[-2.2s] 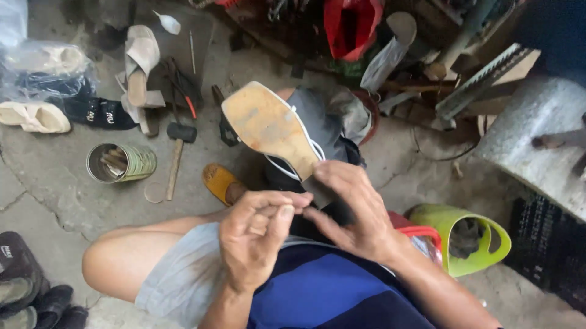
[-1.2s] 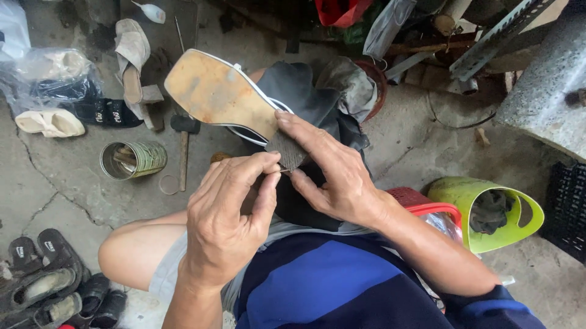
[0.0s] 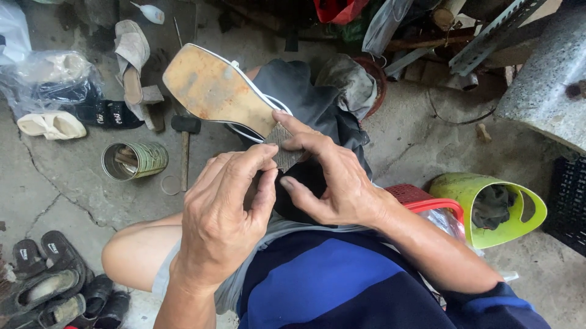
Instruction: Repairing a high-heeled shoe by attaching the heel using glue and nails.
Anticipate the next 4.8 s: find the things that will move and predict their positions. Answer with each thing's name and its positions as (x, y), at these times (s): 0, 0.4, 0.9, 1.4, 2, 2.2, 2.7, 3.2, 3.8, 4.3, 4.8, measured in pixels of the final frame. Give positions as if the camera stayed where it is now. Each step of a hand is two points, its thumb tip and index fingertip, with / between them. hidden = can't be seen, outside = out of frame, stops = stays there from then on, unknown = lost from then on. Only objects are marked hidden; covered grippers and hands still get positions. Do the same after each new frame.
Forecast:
white strappy sandal with clear block heel: (236, 101) (236, 93) (248, 96) (305, 92) (309, 82) (275, 81) (232, 100) (239, 101) (234, 96) (226, 104) (226, 102)
red-handled metal pliers: (176, 86) (176, 86) (176, 86) (176, 86) (146, 88) (111, 107) (264, 205) (270, 206) (269, 252) (234, 202) (254, 197)
left hand: (272, 166)/(274, 150) (280, 173)/(282, 147) (299, 174)/(268, 129) (201, 111)/(176, 108) (156, 94)/(160, 97) (133, 110)/(140, 112) (257, 251)/(251, 227) (257, 257)/(258, 234) (247, 275)/(244, 268) (236, 256)/(222, 230) (241, 252)/(240, 230)
right hand: (287, 176)/(288, 143) (293, 172)/(285, 159) (312, 177)/(310, 159) (336, 167)/(339, 163) (331, 158)/(336, 158) (308, 158)/(308, 156) (291, 168)/(283, 165) (290, 170)/(285, 165) (288, 173)/(281, 166) (281, 149)/(278, 142) (281, 152)/(281, 115)

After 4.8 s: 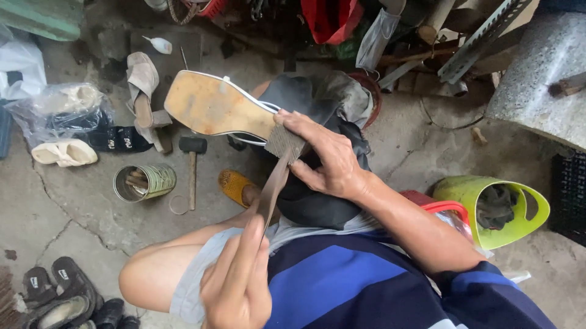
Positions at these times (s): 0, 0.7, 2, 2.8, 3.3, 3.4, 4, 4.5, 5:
white strappy sandal with clear block heel: (238, 113) (230, 113) (240, 109) (270, 97) (339, 106) (346, 108) (306, 44) (288, 67) (283, 61)
small metal nail: hidden hidden (292, 148) hidden hidden hidden (286, 118) (269, 141) (264, 136)
red-handled metal pliers: (270, 196) (277, 183) (184, 269) (182, 136) (183, 128) (184, 127) (185, 118) stops
blue-handled cutting pliers: (173, 95) (173, 95) (173, 95) (173, 95) (169, 82) (172, 82) (181, 113) (251, 174) (253, 162)
left hand: (259, 250)/(257, 230) (268, 240)/(265, 214) (212, 269)/(179, 257) (192, 136)/(192, 145) (204, 99)/(177, 96) (205, 102)/(180, 98) (216, 142)/(218, 164) (260, 191)/(253, 183) (257, 179)/(242, 187)
right hand: (290, 157)/(289, 122) (286, 159)/(288, 125) (299, 145)/(299, 104) (295, 145)/(300, 115) (377, 136)/(372, 121) (389, 128)/(374, 126) (281, 138)/(310, 78) (271, 153)/(287, 111) (274, 139)/(275, 97)

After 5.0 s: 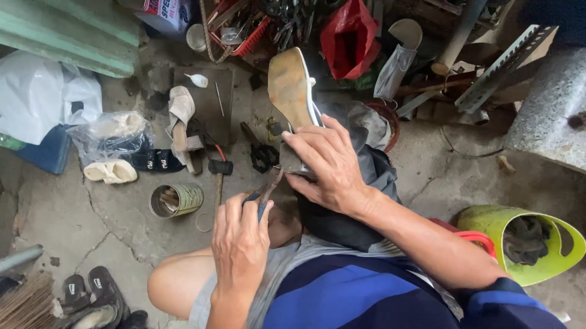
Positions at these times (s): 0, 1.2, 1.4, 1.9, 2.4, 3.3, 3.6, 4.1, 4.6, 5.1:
white strappy sandal with clear block heel: (295, 105) (295, 93) (289, 93) (280, 91) (263, 100) (272, 164) (274, 160) (279, 149) (283, 136) (296, 130)
small metal nail: (277, 167) hidden hidden hidden hidden (274, 185) (274, 185) (278, 186) (283, 186) hidden
blue-handled cutting pliers: (265, 192) (280, 169) (275, 169) (266, 164) (255, 167) (255, 203) (258, 210) (263, 208) (268, 210) (279, 200)
left hand: (270, 205)/(257, 211) (285, 171)/(287, 184) (279, 168)/(278, 179) (269, 168)/(266, 168) (260, 170)/(251, 161) (244, 210)/(243, 192) (258, 216)/(255, 197) (263, 219)/(261, 206) (271, 220)/(269, 204) (274, 216)/(275, 196)
right hand: (286, 170)/(287, 135) (285, 133)/(274, 124) (285, 134)/(272, 124) (280, 147)/(262, 118) (266, 146)/(255, 114) (277, 196)/(267, 151) (281, 193)/(273, 151) (281, 190)/(274, 150) (287, 189)/(282, 157) (294, 193)/(295, 160)

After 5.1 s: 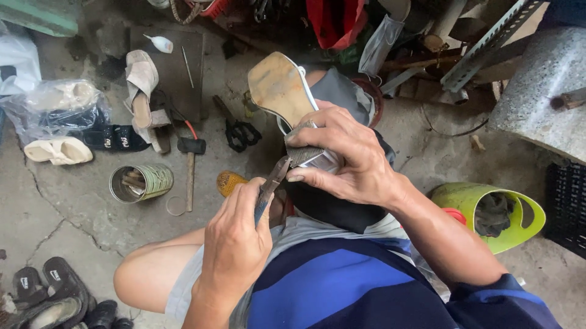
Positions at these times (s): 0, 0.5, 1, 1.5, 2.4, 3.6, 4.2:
white strappy sandal with clear block heel: (293, 105) (302, 99) (303, 94) (304, 97) (297, 97) (344, 99) (345, 100)
blue-handled cutting pliers: (270, 186) (277, 192) (278, 196) (277, 187) (290, 194) (237, 133) (213, 92)
left hand: (263, 203)/(264, 181) (280, 204)/(276, 190) (274, 212)/(274, 185) (256, 195)/(259, 171) (268, 201)/(277, 189) (240, 131)/(242, 138) (218, 86)/(219, 97)
right hand: (291, 179)/(292, 141) (305, 175)/(310, 120) (317, 176)/(305, 142) (319, 175)/(307, 146) (328, 171)/(312, 156) (371, 161)/(358, 153) (364, 165)/(360, 158)

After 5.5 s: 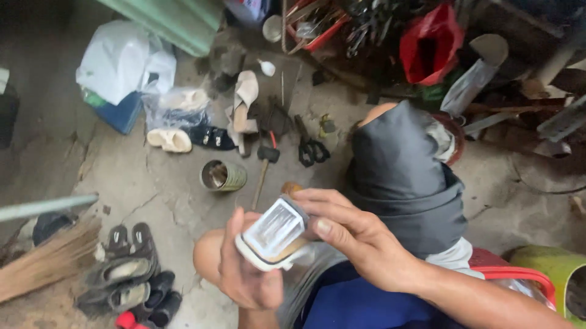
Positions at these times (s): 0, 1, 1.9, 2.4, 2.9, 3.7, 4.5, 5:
white strappy sandal with clear block heel: (275, 239) (291, 246) (321, 236) (317, 223) (319, 127) (307, 120) (353, 243) (358, 262)
small white glue bottle: (267, 68) (267, 68) (267, 68) (267, 68) (267, 68) (251, 62) (259, 270) (279, 273)
left hand: (270, 270)/(238, 217) (279, 278)/(255, 223) (341, 260)/(301, 232) (338, 250)/(294, 226) (277, 112)/(273, 105) (254, 70)/(250, 68) (256, 280)/(245, 244) (276, 271)/(269, 243)
right hand: (322, 226)/(294, 206) (328, 249)/(320, 214) (355, 264)/(328, 195) (315, 257)/(316, 185) (320, 135)/(330, 105) (309, 128)/(319, 106) (358, 293)/(350, 193) (366, 315)/(353, 208)

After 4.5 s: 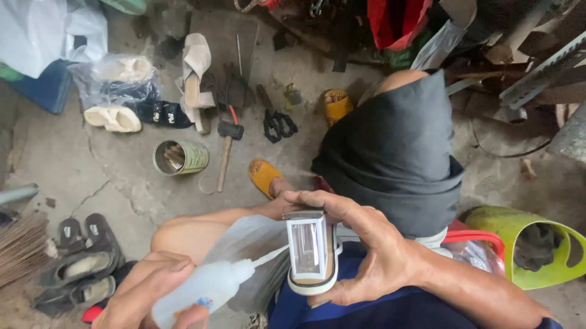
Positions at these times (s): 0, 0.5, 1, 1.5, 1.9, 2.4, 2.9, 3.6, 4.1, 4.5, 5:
white strappy sandal with clear block heel: (311, 251) (317, 275) (321, 268) (322, 264) (320, 259) (321, 256) (324, 258) (323, 257) (327, 256) (323, 257) (322, 257)
small white glue bottle: (206, 289) (224, 298) (229, 291) (230, 285) (228, 280) (230, 277) (233, 277) (235, 277) (232, 276) (235, 277) (228, 277)
left hand: (204, 299)/(187, 260) (223, 294)/(212, 264) (231, 293)/(224, 258) (231, 285)/(221, 252) (228, 279)/(220, 249) (227, 278)/(221, 247) (232, 279)/(224, 249) (235, 275)/(226, 249) (230, 272)/(221, 247) (237, 273)/(228, 243) (226, 266)/(216, 243)
right hand: (318, 308)/(307, 193) outside/(310, 213) (331, 328)/(311, 210) (333, 323)/(311, 208) (328, 318)/(310, 204) (330, 314)/(310, 202) (332, 318)/(314, 203) stops

